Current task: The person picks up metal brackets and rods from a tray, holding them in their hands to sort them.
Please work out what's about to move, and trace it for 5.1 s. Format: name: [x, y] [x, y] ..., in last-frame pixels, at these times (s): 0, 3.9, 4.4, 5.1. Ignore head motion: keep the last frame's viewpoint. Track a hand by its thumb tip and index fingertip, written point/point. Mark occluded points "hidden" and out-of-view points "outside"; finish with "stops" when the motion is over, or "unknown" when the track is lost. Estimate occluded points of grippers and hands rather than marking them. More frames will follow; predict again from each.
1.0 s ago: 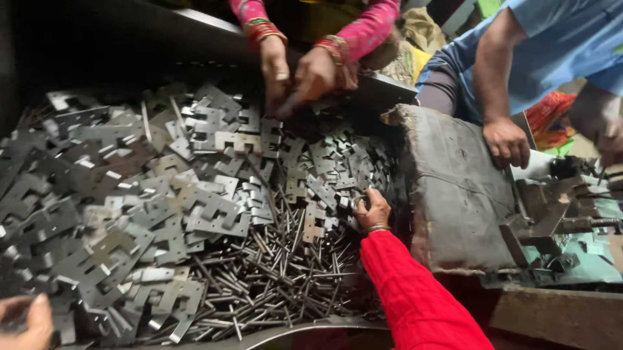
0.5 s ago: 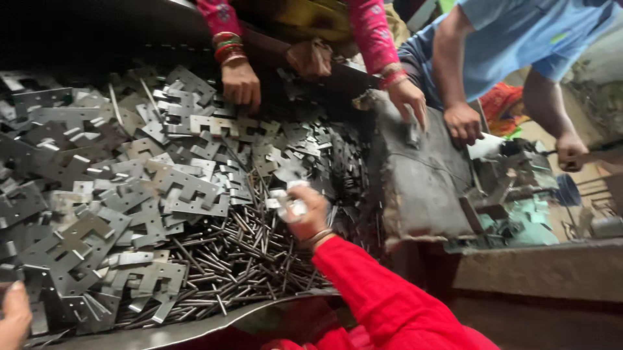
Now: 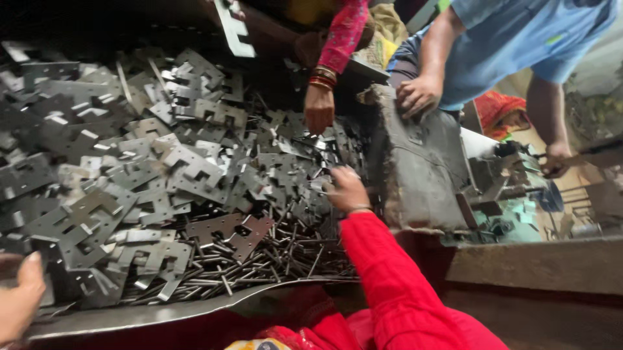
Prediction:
notched steel hinge plate: [326, 185] [377, 167] [340, 197] [327, 169]
right hand: [325, 184]/[331, 172] [358, 181]/[359, 184] [338, 208]/[343, 204] [317, 172]/[316, 155]

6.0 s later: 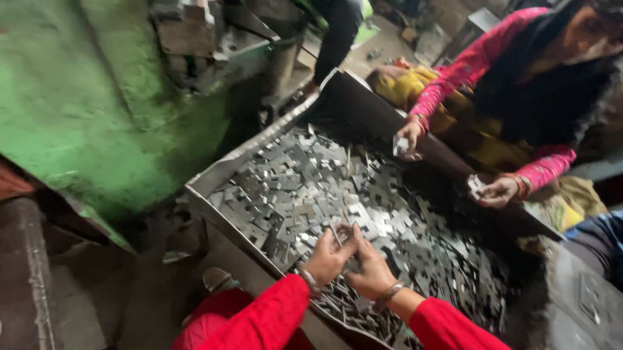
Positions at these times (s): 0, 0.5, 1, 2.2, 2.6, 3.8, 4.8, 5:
U-shaped bent metal rod: [339, 233] [318, 227] [357, 293] [349, 219] stops
notched steel hinge plate: hidden hidden hidden hidden hidden [455, 308] outside outside
notched steel hinge plate: hidden hidden hidden hidden hidden hidden [356, 247] [374, 271]
left hand: [350, 238]/[349, 228] [290, 230]/[290, 209] [297, 230]/[290, 210] [386, 293]/[392, 285] [388, 276]/[393, 276] [402, 291]/[403, 285] [351, 261]/[348, 243] [365, 277]/[362, 260]
right hand: [351, 276]/[356, 225] [342, 261]/[342, 224] [388, 330]/[383, 286] [416, 328]/[399, 301] [423, 316]/[420, 310] [441, 324]/[440, 304] outside outside

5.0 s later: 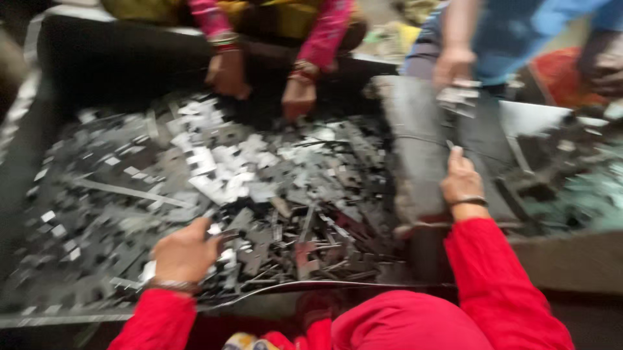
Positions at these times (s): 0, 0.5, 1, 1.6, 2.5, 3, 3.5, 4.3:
notched steel hinge plate: [452, 148] [461, 172] [461, 172] hidden hidden hidden hidden hidden
notched steel hinge plate: [216, 231] [160, 200] [223, 223] [192, 210] [289, 219] [471, 149] [467, 167] hidden
notched steel hinge plate: hidden hidden [292, 209] [342, 209] [299, 222] [471, 149] [467, 167] hidden
notched steel hinge plate: hidden hidden hidden hidden hidden [234, 250] [220, 219] [297, 256]
left hand: [220, 238]/[208, 223] [151, 225]/[141, 220] [234, 221]/[230, 220] [214, 207]/[216, 208] [282, 225]/[299, 209] [230, 263]/[214, 253] [237, 231]/[227, 217] [288, 256]/[290, 251]
right hand: [453, 171]/[458, 146] [283, 241]/[257, 230] [315, 235]/[305, 236] [342, 203]/[336, 188] [320, 237]/[296, 206] [469, 166]/[472, 138] [337, 227]/[317, 221] [343, 222]/[340, 216]

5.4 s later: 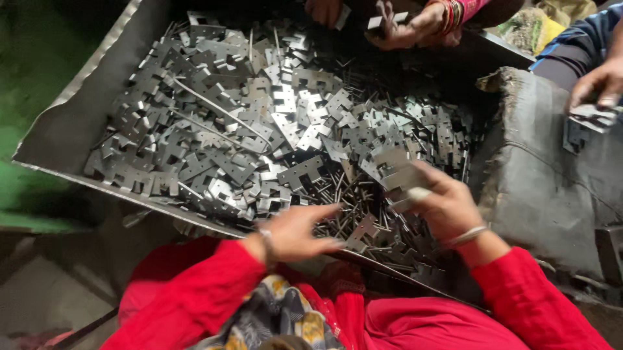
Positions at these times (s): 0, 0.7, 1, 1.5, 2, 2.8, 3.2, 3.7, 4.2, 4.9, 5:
notched steel hinge plate: [399, 180] [551, 197] [551, 197] [551, 197] [551, 197] hidden hidden hidden hidden hidden hidden
notched steel hinge plate: [399, 175] [551, 197] [551, 197] [551, 197] [551, 197] hidden hidden hidden hidden hidden hidden
notched steel hinge plate: hidden [282, 179] [233, 160] [299, 188] [262, 150] [539, 157] [540, 190] [540, 190] hidden hidden hidden
notched steel hinge plate: hidden hidden hidden [347, 167] [419, 186] [539, 157] [540, 190] [540, 190] hidden hidden hidden
notched steel hinge plate: hidden hidden hidden hidden hidden hidden hidden hidden [293, 157] [275, 183] [287, 206]
notched steel hinge plate: hidden hidden hidden hidden hidden hidden hidden hidden [447, 200] [435, 209] [413, 209]
left hand: [326, 241]/[327, 206] [279, 174]/[281, 179] [213, 138]/[221, 121] [291, 191]/[293, 184] [275, 154]/[281, 156] [308, 213]/[308, 198] [306, 207]/[306, 199] [292, 184]/[292, 182] [301, 176]/[311, 151] [297, 181]/[301, 180] [292, 182]/[298, 180]
right hand: [416, 194]/[409, 163] [423, 161]/[418, 154] [305, 182]/[286, 162] [361, 181]/[355, 170] [421, 186]/[418, 168] [522, 181]/[530, 160] [420, 164]/[413, 148] [344, 164]/[337, 158] [450, 193]/[443, 181] [447, 184]/[437, 181] [424, 191]/[415, 179]

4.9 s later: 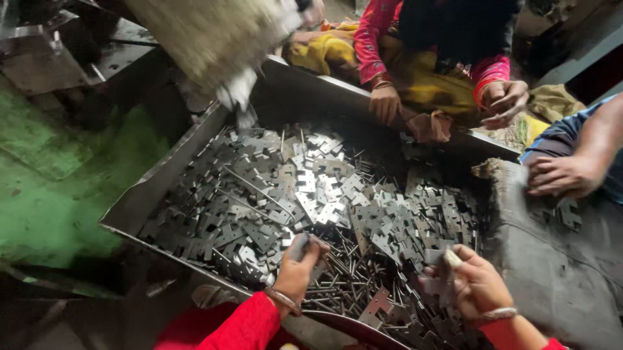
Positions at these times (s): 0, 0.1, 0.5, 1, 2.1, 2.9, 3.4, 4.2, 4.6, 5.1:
notched steel hinge plate: [300, 247] [308, 268] [341, 259] [457, 246] [558, 273] [558, 273] hidden hidden hidden hidden
notched steel hinge plate: [438, 275] [420, 277] [344, 259] [457, 246] [558, 273] [558, 273] hidden hidden hidden hidden
notched steel hinge plate: hidden hidden hidden hidden [356, 233] [350, 256] [481, 225] [551, 251] hidden hidden
notched steel hinge plate: hidden hidden hidden hidden hidden [395, 244] [481, 225] [551, 251] hidden hidden
notched steel hinge plate: hidden hidden hidden hidden hidden hidden hidden [324, 218] [334, 253] [305, 230]
notched steel hinge plate: hidden hidden hidden hidden hidden hidden hidden hidden [382, 267] [366, 260]
left hand: [317, 248]/[320, 248] [313, 249]/[317, 248] [339, 251]/[353, 249] [293, 256]/[289, 246] [350, 253]/[348, 240] [333, 242]/[347, 239] [332, 290]/[340, 255] [326, 230]/[325, 204] [325, 255]/[329, 251] [304, 218]/[310, 220]
right hand: [449, 255]/[441, 252] [431, 261]/[422, 251] [355, 277]/[350, 240] [468, 263]/[471, 234] [400, 310]/[398, 304] [399, 271]/[395, 251] [489, 254]/[493, 234] [397, 284]/[402, 277] [388, 275]/[386, 265] [371, 285]/[365, 270]

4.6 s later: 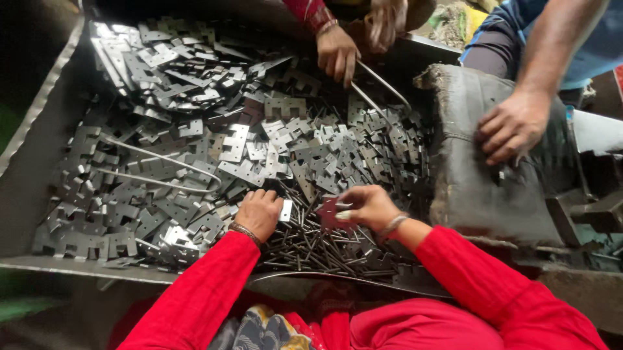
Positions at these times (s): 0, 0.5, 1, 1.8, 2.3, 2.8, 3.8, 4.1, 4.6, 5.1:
notched steel hinge plate: [280, 209] [235, 197] [288, 250] [334, 194] [453, 148] [495, 162] hidden hidden hidden hidden
notched steel hinge plate: [334, 212] [316, 209] [368, 194] [334, 194] [453, 148] [495, 162] hidden hidden hidden hidden
notched steel hinge plate: hidden hidden hidden hidden hidden hidden [303, 206] [248, 189] [333, 196] hidden
notched steel hinge plate: hidden hidden hidden hidden hidden hidden [366, 190] [391, 184] [336, 193] hidden
left hand: [274, 209]/[277, 204] [237, 178]/[244, 179] [297, 236]/[304, 217] [207, 256]/[205, 218] [208, 219]/[213, 205] [266, 191]/[273, 178] [290, 211]/[288, 209] [250, 174]/[257, 173] [322, 195]/[331, 194] [267, 204]/[277, 188]
right hand: [342, 216]/[340, 205] [327, 229]/[318, 216] [379, 175]/[360, 167] [357, 205]/[344, 183] [464, 165]/[469, 140] [380, 194]/[371, 176] [378, 196]/[373, 178] [390, 172]/[386, 161] [352, 212]/[340, 183] [471, 164]/[477, 138]

